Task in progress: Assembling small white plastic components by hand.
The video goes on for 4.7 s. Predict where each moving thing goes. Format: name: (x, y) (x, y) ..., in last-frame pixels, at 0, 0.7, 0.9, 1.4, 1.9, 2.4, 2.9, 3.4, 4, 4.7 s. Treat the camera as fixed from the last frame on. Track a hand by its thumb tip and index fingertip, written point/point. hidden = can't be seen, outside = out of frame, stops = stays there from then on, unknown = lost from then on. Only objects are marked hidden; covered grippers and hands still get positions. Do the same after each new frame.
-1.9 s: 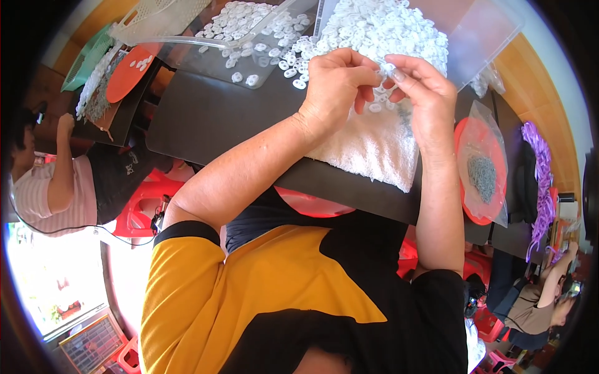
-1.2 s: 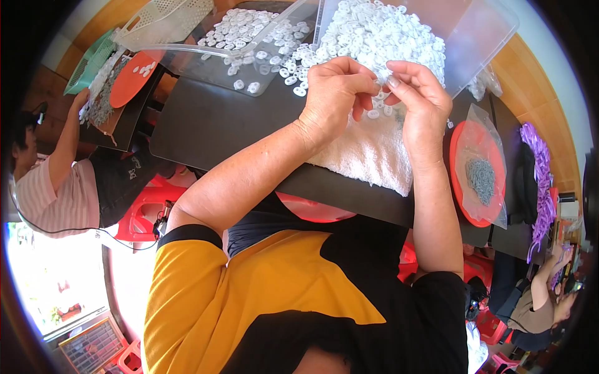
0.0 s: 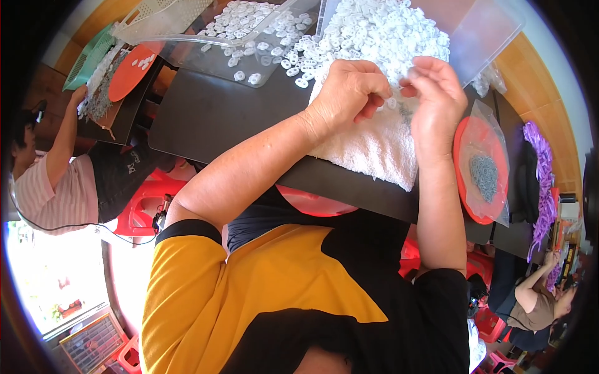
white oval plastic cord lock: (405, 73) (397, 69) (396, 69) (387, 71) (397, 83) (392, 80) (394, 80) (393, 82) (390, 84) (384, 87)
left hand: (385, 89)/(384, 95) (385, 74)/(386, 73) (385, 76)/(386, 72) (386, 78)/(385, 61) (397, 96)/(398, 73) (394, 94)/(394, 75) (397, 96)/(390, 76) (399, 98)/(394, 74) (399, 100)/(391, 82) (393, 105)/(383, 84)
right hand: (416, 72)/(414, 61) (410, 73)/(400, 62) (408, 72)/(399, 60) (399, 75)/(390, 66) (411, 77)/(404, 58) (404, 76)/(396, 83) (406, 74)/(395, 85) (405, 76)/(394, 87) (400, 80)/(393, 92) (394, 82)/(387, 90)

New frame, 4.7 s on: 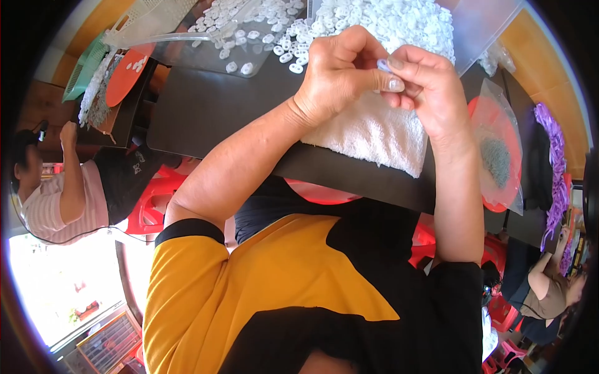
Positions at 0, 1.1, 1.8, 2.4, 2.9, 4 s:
left hand: (394, 84)/(381, 63) (388, 48)/(366, 34) (401, 87)/(406, 82) (375, 79)/(371, 72) (379, 82)/(378, 77) (359, 60)/(368, 66)
right hand: (392, 60)/(386, 69) (398, 39)/(389, 55) (480, 21)/(464, 36) (414, 60)/(413, 66) (417, 55)/(423, 68) (377, 70)/(371, 60)

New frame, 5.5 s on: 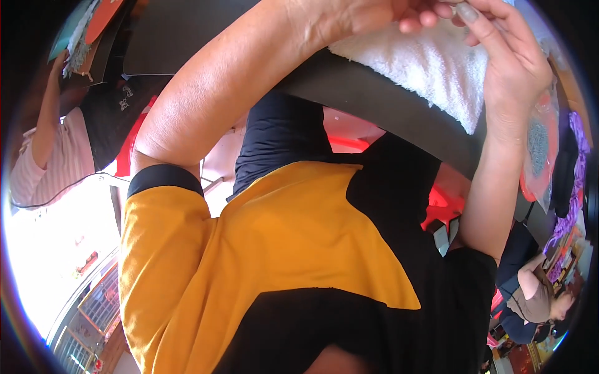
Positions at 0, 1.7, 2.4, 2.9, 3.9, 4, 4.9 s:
small white plastic plunger insert: hidden hidden (452, 6) (450, 7) (440, 10) (440, 11) (436, 13)
left hand: outside/(451, 9) (465, 18)/(452, 7) outside outside outside/(431, 1) (434, 1)/(430, 2) (436, 5)/(431, 6)
right hand: (467, 10)/(467, 5) (477, 7)/(469, 3) (464, 5)/(462, 6) (460, 6)/(461, 6) (449, 9)/(447, 6) (450, 10)/(450, 6) (444, 14)/(442, 11)

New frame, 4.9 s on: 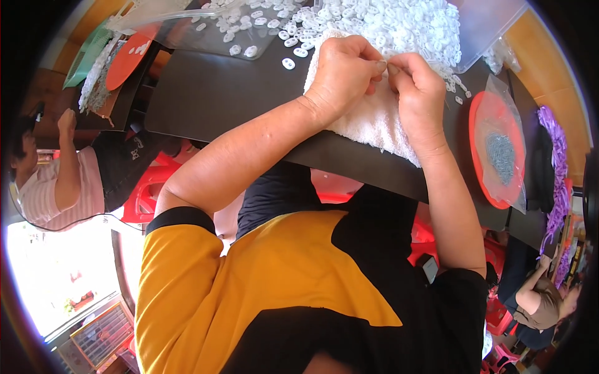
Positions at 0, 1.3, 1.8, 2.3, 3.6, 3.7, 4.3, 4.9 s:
white oval plastic cord lock: hidden hidden hidden hidden (395, 39) (394, 39) (396, 47) (395, 60)
left hand: (384, 65)/(381, 66) (379, 69)/(375, 69) (376, 52)/(372, 56) (369, 40)/(367, 45) (377, 43)/(375, 46) (377, 44)/(375, 47) (392, 52)/(387, 49) (403, 75)/(396, 56)
right hand: (393, 69)/(391, 67) (394, 72)/(391, 70) (401, 66)/(394, 58) (395, 43)/(387, 39) (404, 40)/(395, 37) (404, 40)/(394, 38) (407, 45)/(398, 51) (407, 52)/(397, 66)

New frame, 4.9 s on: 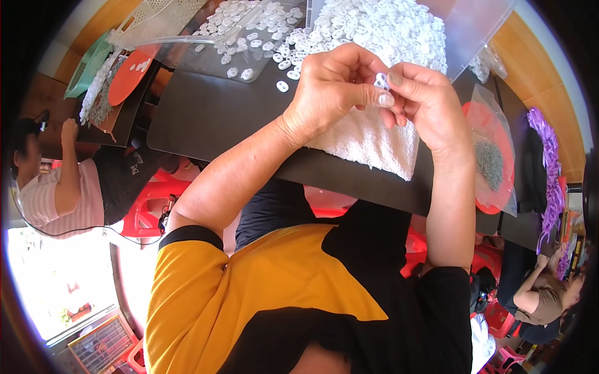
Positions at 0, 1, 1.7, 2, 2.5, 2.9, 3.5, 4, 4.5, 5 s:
left hand: (388, 95)/(381, 76) (388, 103)/(376, 84) (386, 99)/(374, 80) (384, 99)/(381, 75) (383, 92)/(374, 79) outside (289, 82)/(284, 74) (290, 76)/(289, 71) (379, 84)/(381, 79) (367, 81)/(371, 76)
right hand: (391, 73)/(383, 87) (390, 77)/(382, 90) (387, 78)/(375, 90) (397, 72)/(384, 83) (391, 73)/(382, 83) (399, 64)/(389, 76) (388, 69)/(386, 79) (416, 61)/(414, 69) (415, 62)/(416, 70) (420, 58)/(421, 67)

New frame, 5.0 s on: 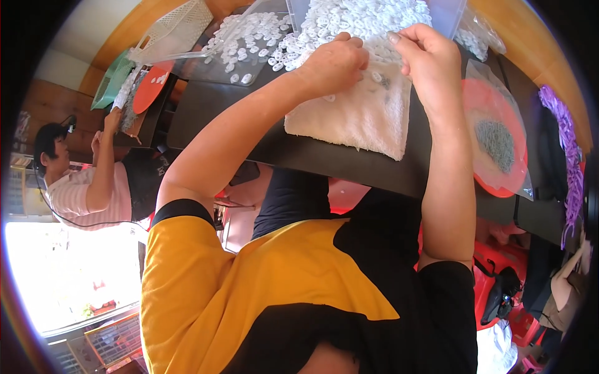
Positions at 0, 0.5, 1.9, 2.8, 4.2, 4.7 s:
left hand: (358, 72)/(360, 67) (355, 67)/(353, 61) (371, 86)/(366, 84) (359, 60)/(359, 62) (350, 69)/(350, 66) (354, 75)/(354, 70)
right hand: (391, 37)/(396, 46) (385, 43)/(391, 50) (388, 46)/(395, 52) (372, 53)/(370, 57) (389, 74)/(386, 71) (386, 78)/(386, 73)

